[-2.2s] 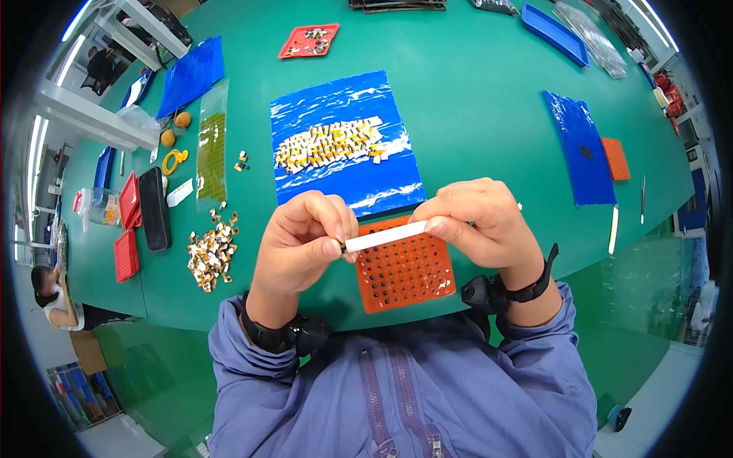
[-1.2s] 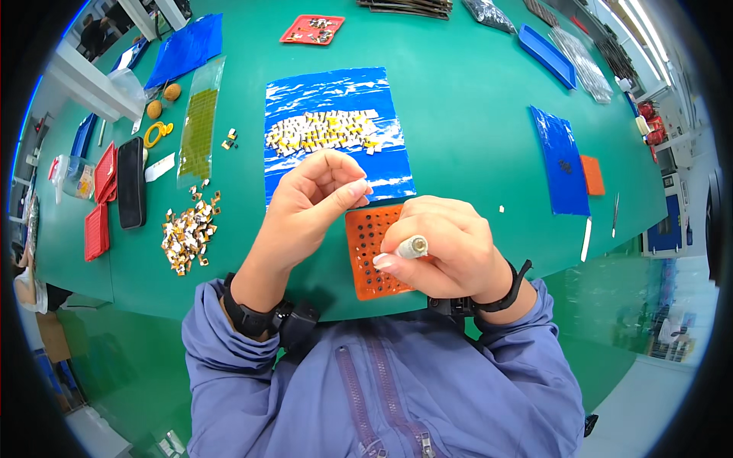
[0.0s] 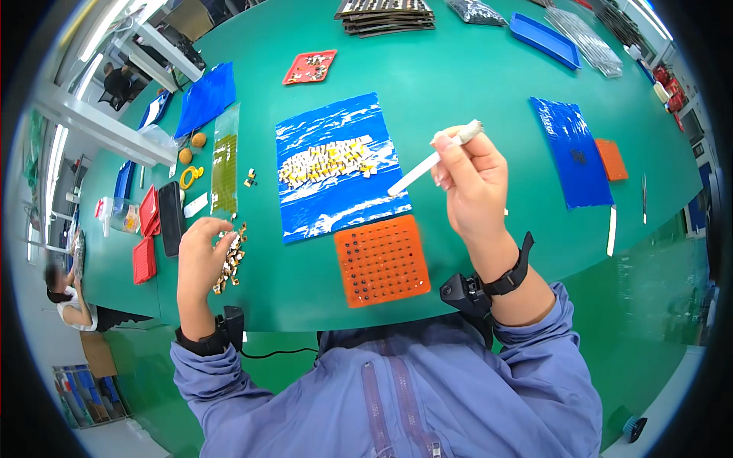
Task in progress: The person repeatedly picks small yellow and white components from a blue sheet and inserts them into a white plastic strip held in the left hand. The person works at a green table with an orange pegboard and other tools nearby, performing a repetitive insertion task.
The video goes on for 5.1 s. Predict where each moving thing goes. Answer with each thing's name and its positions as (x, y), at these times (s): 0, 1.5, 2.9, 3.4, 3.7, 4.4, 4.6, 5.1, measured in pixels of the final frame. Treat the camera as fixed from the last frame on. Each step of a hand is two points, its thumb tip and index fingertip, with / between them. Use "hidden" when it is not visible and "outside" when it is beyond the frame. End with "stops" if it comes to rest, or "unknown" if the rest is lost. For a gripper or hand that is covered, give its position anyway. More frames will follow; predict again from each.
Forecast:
white plastic rod tool: (434, 158) (381, 212) (367, 235) (367, 234) (374, 226) (367, 234) (378, 228) (433, 151)
small black and gold component: hidden (309, 237) (319, 253) (319, 252) (318, 235) hidden hidden hidden
left hand: (234, 232)/(228, 224) (299, 230)/(298, 226) (313, 250)/(310, 246) (315, 252)/(311, 246) (314, 232)/(309, 230) (342, 223)/(339, 218) (339, 221)/(336, 216) (254, 225)/(249, 222)
right hand: (442, 139)/(437, 141) (400, 214)/(397, 201) (389, 229)/(386, 216) (388, 226)/(389, 220) (390, 228)/(391, 220) (350, 250)/(363, 234) (364, 238)/(377, 224) (444, 125)/(437, 132)

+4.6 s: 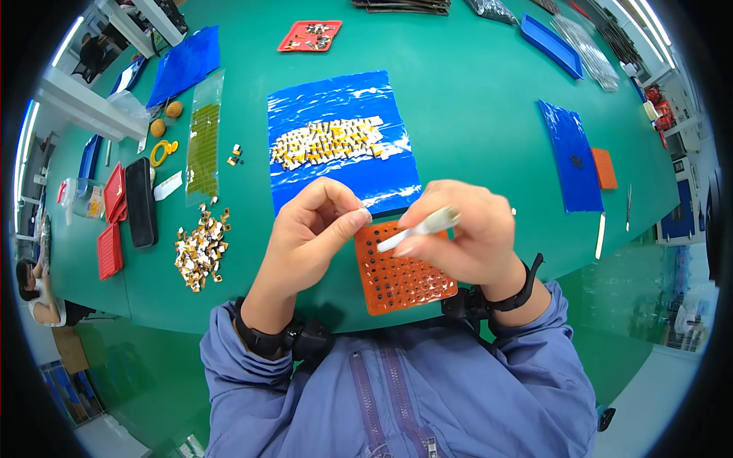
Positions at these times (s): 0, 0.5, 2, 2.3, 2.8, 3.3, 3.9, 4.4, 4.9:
white plastic rod tool: (419, 230) (471, 147) (419, 198) (408, 216) (409, 216) (408, 222) (406, 223) (403, 228) (436, 211)
small black and gold component: hidden hidden (322, 221) (341, 243) (345, 242) (346, 248) (344, 246) (349, 246) (344, 208)
left hand: (359, 215)/(355, 210) (243, 213)/(236, 210) (314, 216)/(312, 215) (334, 238)/(327, 231) (339, 238)/(331, 230) (341, 247)/(332, 236) (341, 245)/(333, 237) (344, 243)/(337, 235) (338, 195)/(332, 193)
right hand: (402, 242)/(418, 226) (487, 122)/(476, 128) (438, 201)/(433, 186) (429, 219)/(426, 201) (428, 209)/(423, 204) (425, 219)/(425, 204) (425, 225)/(425, 208) (430, 219)/(426, 218) (422, 220)/(433, 208)

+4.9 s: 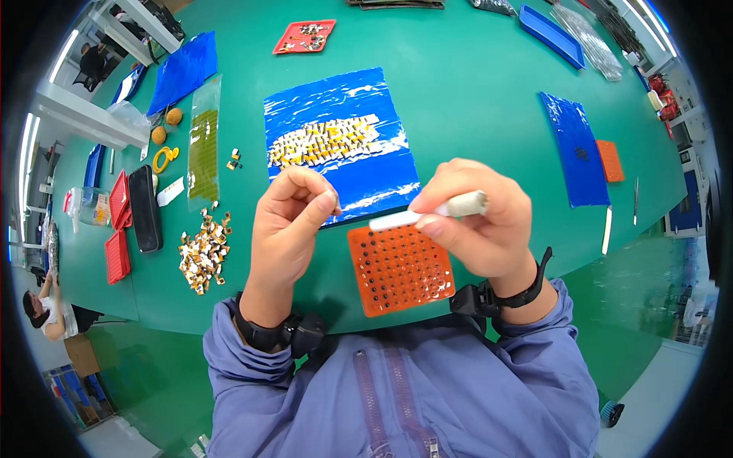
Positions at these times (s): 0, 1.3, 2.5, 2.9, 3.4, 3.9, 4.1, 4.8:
white plastic rod tool: (426, 213) (466, 169) (468, 176) (408, 217) (404, 226) (399, 235) stops
small black and gold component: hidden hidden hidden (320, 237) (333, 257) (340, 261) stops
left hand: (330, 198)/(324, 197) (203, 226)/(197, 217) (357, 202)/(348, 195) (309, 234)/(307, 224) (324, 256)/(318, 247) (334, 261)/(325, 249) stops
right hand: (412, 222)/(423, 209) (472, 154)/(472, 150) (476, 174)/(478, 162) (430, 223)/(429, 206) (429, 226)/(423, 213) (423, 228)/(420, 219) (420, 229)/(421, 218) (420, 228)/(419, 213)

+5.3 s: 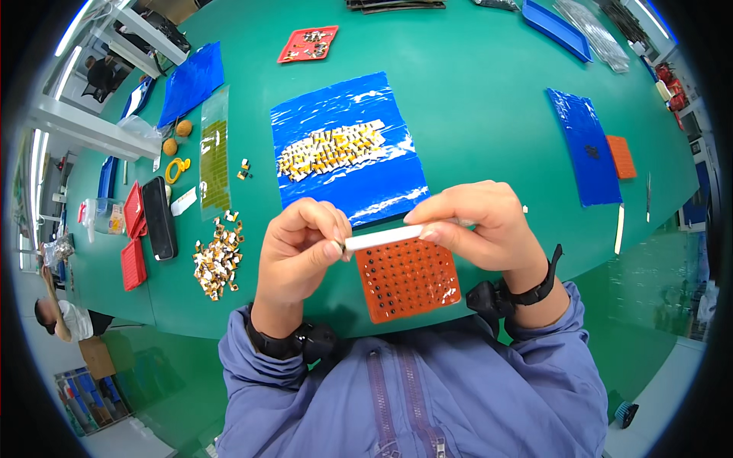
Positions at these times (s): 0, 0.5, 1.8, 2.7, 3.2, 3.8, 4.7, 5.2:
white plastic rod tool: (405, 232) (401, 222) (467, 150) (454, 166) (417, 217) (410, 221) (405, 224) (401, 225)
small black and gold component: hidden hidden hidden hidden (333, 246) (344, 255) (347, 254) (338, 250)
left hand: (339, 245)/(331, 239) (357, 213)/(355, 210) (320, 185)/(315, 176) (353, 207)/(347, 203) (323, 241)/(319, 236) (337, 250)/(327, 245) (341, 252)/(335, 244) (332, 244)/(323, 240)
right hand: (425, 229)/(424, 222) (388, 235)/(400, 220) (476, 127)/(464, 132) (463, 158)/(463, 151) (441, 216)/(433, 200) (431, 215)/(425, 203) (423, 218)/(424, 210) (424, 225)/(420, 208)

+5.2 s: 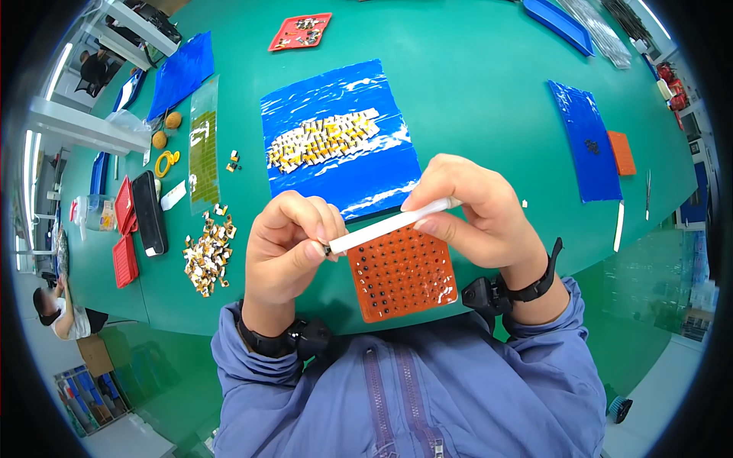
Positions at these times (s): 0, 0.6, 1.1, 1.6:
white plastic rod tool: (394, 222) (392, 222) (424, 284) (398, 301)
left hand: (320, 245)/(311, 239) (322, 233)/(319, 231) (334, 194)/(335, 193) (356, 207)/(355, 206)
right hand: (420, 223)/(415, 204) (419, 216)/(415, 205) (399, 296)/(421, 282) (377, 308)/(399, 293)

